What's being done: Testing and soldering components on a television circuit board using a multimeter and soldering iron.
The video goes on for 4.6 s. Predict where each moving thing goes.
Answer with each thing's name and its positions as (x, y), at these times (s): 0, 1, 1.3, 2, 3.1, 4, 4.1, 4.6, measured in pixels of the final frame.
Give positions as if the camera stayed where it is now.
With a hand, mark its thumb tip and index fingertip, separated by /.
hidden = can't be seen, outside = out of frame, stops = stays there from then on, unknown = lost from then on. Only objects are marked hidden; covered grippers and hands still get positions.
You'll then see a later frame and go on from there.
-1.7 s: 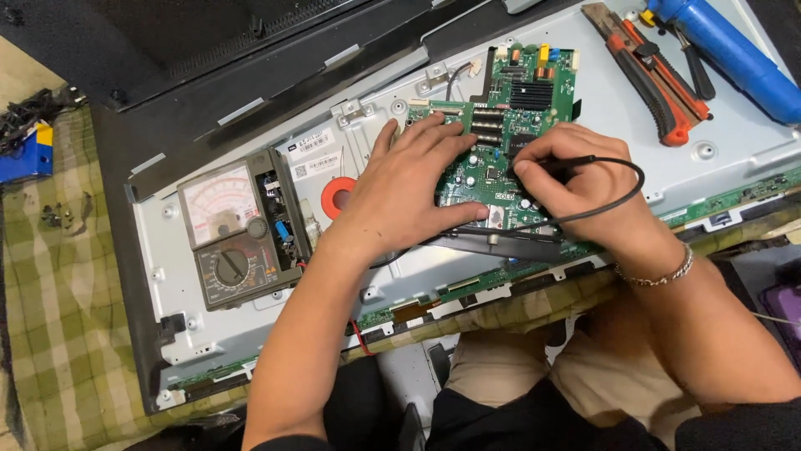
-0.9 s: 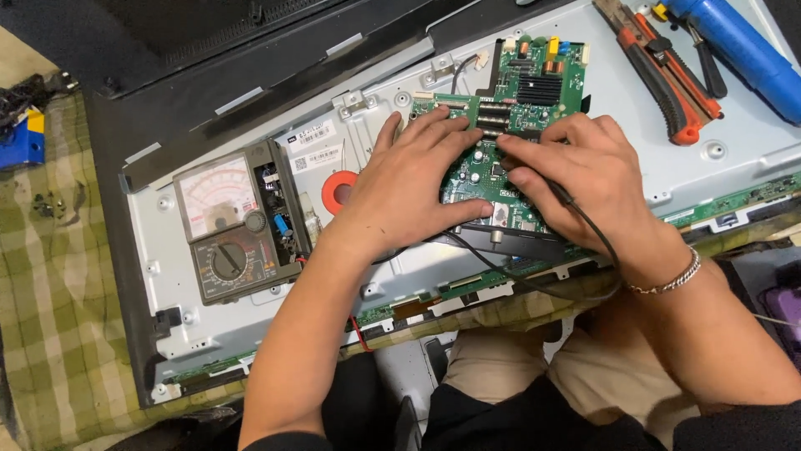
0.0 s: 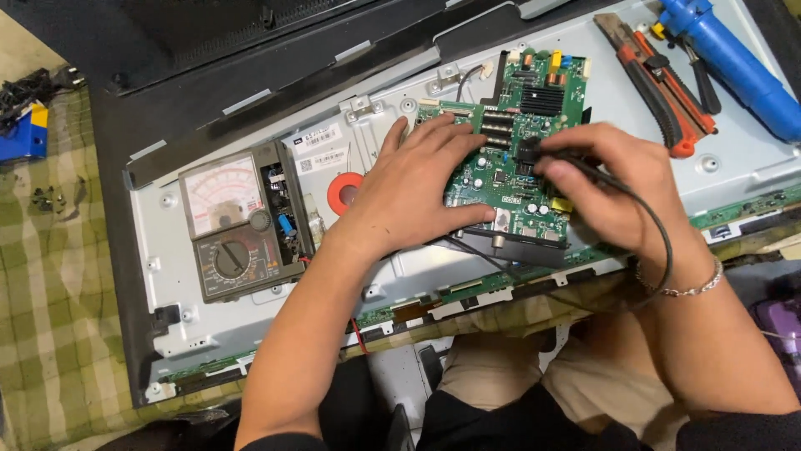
black multimeter probe: (573, 163) (567, 169) (577, 174) (555, 150) (537, 136) (549, 163) stops
left hand: (489, 219)/(480, 136) (484, 215)/(493, 164) (501, 201)/(500, 158) (438, 114)/(432, 121) (449, 163)/(429, 112) stops
right hand: (552, 171)/(552, 145) (540, 171)/(533, 163) (546, 177)/(540, 170) (528, 154)/(527, 155) (505, 142)/(512, 144) (520, 173)/(521, 174) (520, 176)/(519, 176) (519, 172)/(527, 175)

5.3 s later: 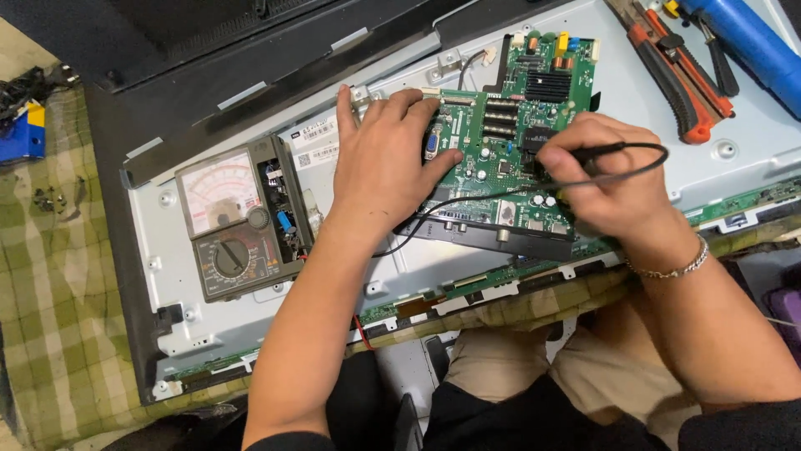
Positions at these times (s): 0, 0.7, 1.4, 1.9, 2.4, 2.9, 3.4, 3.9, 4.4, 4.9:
black multimeter probe: (586, 153) (567, 154) (568, 149) (571, 150) (565, 159) (570, 152) (568, 158) (565, 159) (569, 163) (580, 150)
left hand: (454, 155)/(430, 101) (456, 155)/(432, 101) (453, 155)/(431, 101) (456, 156)/(432, 103) (455, 157)/(431, 104) (455, 156)/(431, 103) (454, 156)/(430, 103) (454, 157)/(430, 104) (454, 157)/(432, 103) (456, 157)/(408, 85)
right hand: (549, 157)/(551, 158) (533, 159)/(540, 161) (537, 156)/(537, 154) (534, 154)/(538, 153) (529, 161)/(537, 164) (534, 159)/(537, 160) (533, 170)/(534, 167) (532, 163)/(537, 167) (532, 169)/(534, 167) (537, 155)/(540, 154)

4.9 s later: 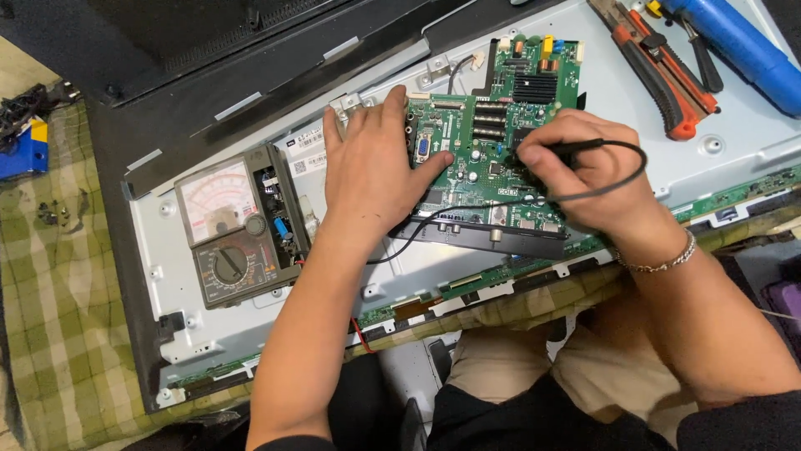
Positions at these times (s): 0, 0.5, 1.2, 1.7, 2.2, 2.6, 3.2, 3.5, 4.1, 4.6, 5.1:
black multimeter probe: (566, 148) (536, 135) (531, 133) (549, 128) (557, 131) (556, 133) (557, 136) (558, 140) (555, 186) (549, 230) (549, 206)
left hand: (447, 158)/(398, 90) (445, 161)/(402, 93) (445, 158)/(405, 91) (447, 159)/(408, 93) (446, 160)/(409, 96) (446, 160)/(410, 98) (445, 161)/(409, 100) (444, 159)/(409, 99) (449, 161)/(412, 99) (444, 159)/(411, 102) (447, 159)/(415, 110)
right hand: (524, 153)/(527, 152) (498, 146)/(500, 145) (496, 145)/(499, 145) (513, 129)/(515, 139) (521, 134)/(522, 140) (519, 132)/(521, 140) (520, 139)/(527, 153) (520, 142)/(522, 147) (518, 181)/(518, 175) (516, 202)/(506, 186) (515, 195)/(510, 179)

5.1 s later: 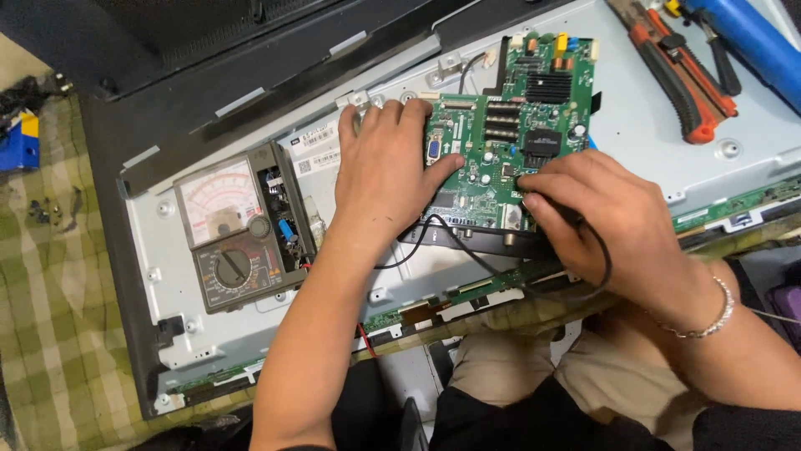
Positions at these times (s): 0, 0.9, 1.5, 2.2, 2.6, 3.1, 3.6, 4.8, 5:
black multimeter probe: (561, 210) (510, 298) (476, 358) stops
orange and gray utility knife: (686, 59) (697, 46) (661, 86) stops
small black brush: (720, 56) hidden hidden (556, 176) (535, 156) (553, 135) (561, 148) (615, 133) (561, 173)
left hand: (456, 160)/(424, 109) (458, 156)/(408, 89) (445, 157)/(398, 99) (449, 159)/(401, 100) (447, 162)/(403, 103) stops
right hand: (531, 203)/(527, 186) (715, 123)/(739, 85) (722, 65)/(738, 39) (548, 177)/(549, 177) (516, 173)/(531, 187) (531, 145)/(544, 172) (529, 160)/(530, 169) (603, 122)/(603, 126) (552, 161)/(547, 161)

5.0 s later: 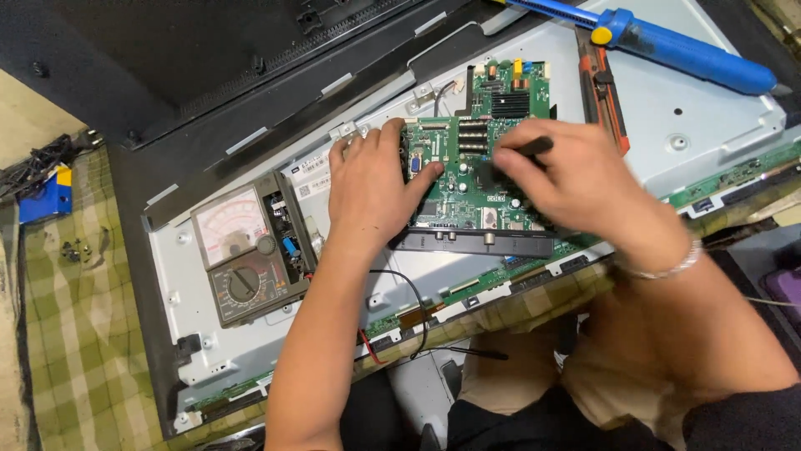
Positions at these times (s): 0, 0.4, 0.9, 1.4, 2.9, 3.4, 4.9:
black multimeter probe: (482, 352) (482, 352) (482, 352) (482, 352) hidden (515, 136) (489, 143)
small black brush: (517, 158) (509, 167) (517, 159) (513, 167) (561, 70) stops
right hand: (508, 149)/(506, 151) (483, 163)/(481, 157) (494, 149)/(510, 169) (481, 156)/(485, 158) (492, 381)/(478, 375) (506, 159)/(503, 152) (475, 163)/(476, 159)

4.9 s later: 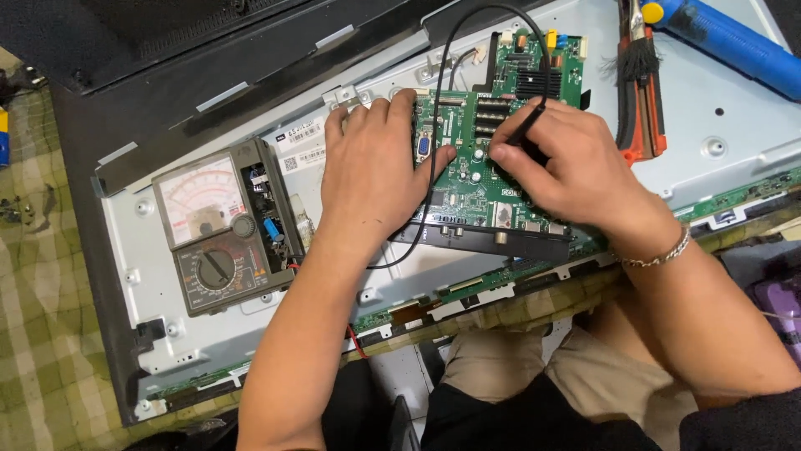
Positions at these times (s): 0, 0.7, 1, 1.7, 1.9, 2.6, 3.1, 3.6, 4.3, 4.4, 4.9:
black multimeter probe: (523, 129) (526, 135) (534, 146) (558, 136) (558, 137) (557, 135) (555, 145) (559, 137) (558, 145) stops
right hand: (500, 150)/(502, 145) (503, 153)/(503, 149) (507, 156)/(509, 157) (527, 152)/(526, 150) (527, 153)/(527, 151) (525, 154)/(526, 152) (523, 156)/(525, 157) (526, 155)/(524, 151) (525, 157)/(527, 157) stops

